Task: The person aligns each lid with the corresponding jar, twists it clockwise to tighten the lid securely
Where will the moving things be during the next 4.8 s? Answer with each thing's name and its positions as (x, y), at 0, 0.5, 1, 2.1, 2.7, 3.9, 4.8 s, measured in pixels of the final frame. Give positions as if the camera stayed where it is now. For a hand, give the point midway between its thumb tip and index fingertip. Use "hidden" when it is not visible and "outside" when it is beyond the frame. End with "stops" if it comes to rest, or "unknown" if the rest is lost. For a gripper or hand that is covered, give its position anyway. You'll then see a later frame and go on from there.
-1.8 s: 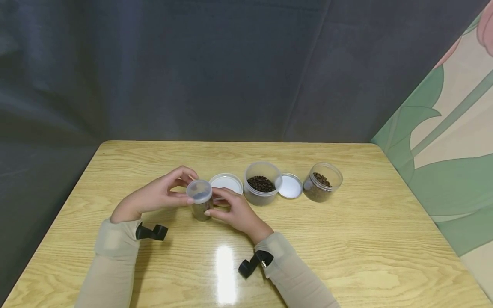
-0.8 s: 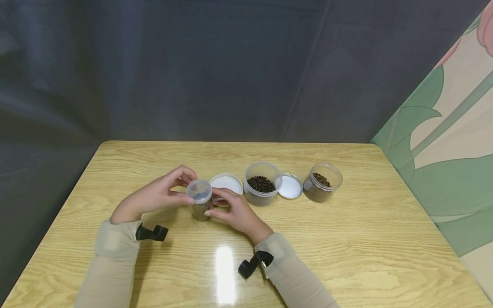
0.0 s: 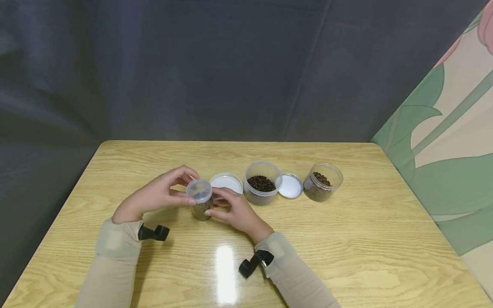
tall narrow clear jar of coffee beans: (202, 207) (202, 207) (202, 207) (196, 200) (192, 193) (185, 178) (185, 179)
small translucent lid: (199, 189) (199, 190) (198, 190) (193, 182) (187, 175) (181, 162) (181, 163)
left hand: (203, 192) (203, 190) (202, 192) (197, 186) (192, 179) (185, 165) (187, 165)
right hand: (212, 202) (212, 202) (212, 202) (205, 195) (200, 188) (193, 176) (199, 176)

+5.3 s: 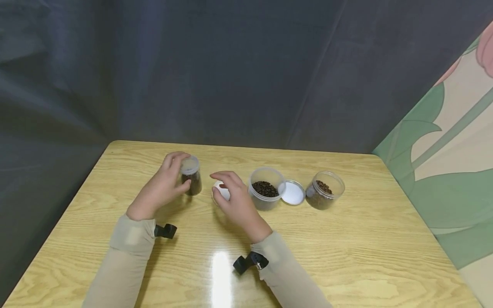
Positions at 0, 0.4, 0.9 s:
left hand: (194, 167) (195, 165) (213, 170)
right hand: (218, 182) (242, 182) (272, 182)

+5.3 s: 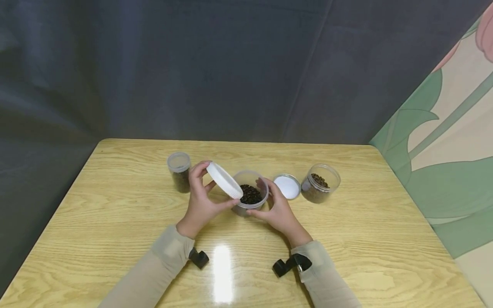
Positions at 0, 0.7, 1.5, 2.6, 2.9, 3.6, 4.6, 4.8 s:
large white lid: (225, 180) (233, 184) (240, 187) stops
wide translucent jar of coffee beans: (250, 193) (254, 197) (246, 208) (244, 211) stops
left hand: (228, 180) (234, 188) (239, 191) (242, 191) (241, 191) stops

